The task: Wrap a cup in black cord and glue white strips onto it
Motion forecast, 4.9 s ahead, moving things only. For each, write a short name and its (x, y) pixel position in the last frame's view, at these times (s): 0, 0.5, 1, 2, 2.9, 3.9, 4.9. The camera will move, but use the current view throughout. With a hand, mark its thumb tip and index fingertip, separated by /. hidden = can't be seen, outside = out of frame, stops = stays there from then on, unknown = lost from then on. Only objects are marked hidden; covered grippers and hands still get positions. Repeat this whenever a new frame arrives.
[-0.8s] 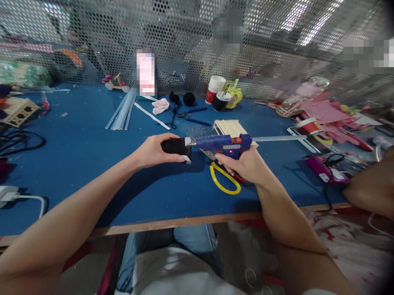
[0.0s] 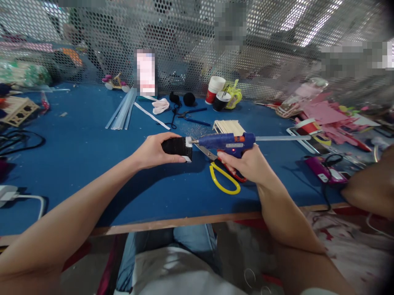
black cord-wrapped cup with white strip: (177, 148) (177, 148) (178, 149) (177, 152) (177, 152) (183, 156) (186, 152)
blue hot glue gun: (230, 143) (232, 144) (230, 145) (244, 122) (243, 124) (241, 123) (238, 129)
left hand: (185, 160)/(182, 139) (186, 159)/(181, 139) (186, 160)/(183, 142) (151, 78)/(143, 57) (166, 136)/(174, 117) (187, 165)/(186, 147) (187, 154)/(180, 130)
right hand: (218, 153)/(229, 165) (219, 155)/(232, 168) (218, 155)/(225, 164) (229, 133)/(226, 143) (228, 137)/(224, 143) (230, 134)/(233, 136) (193, 157)/(201, 159)

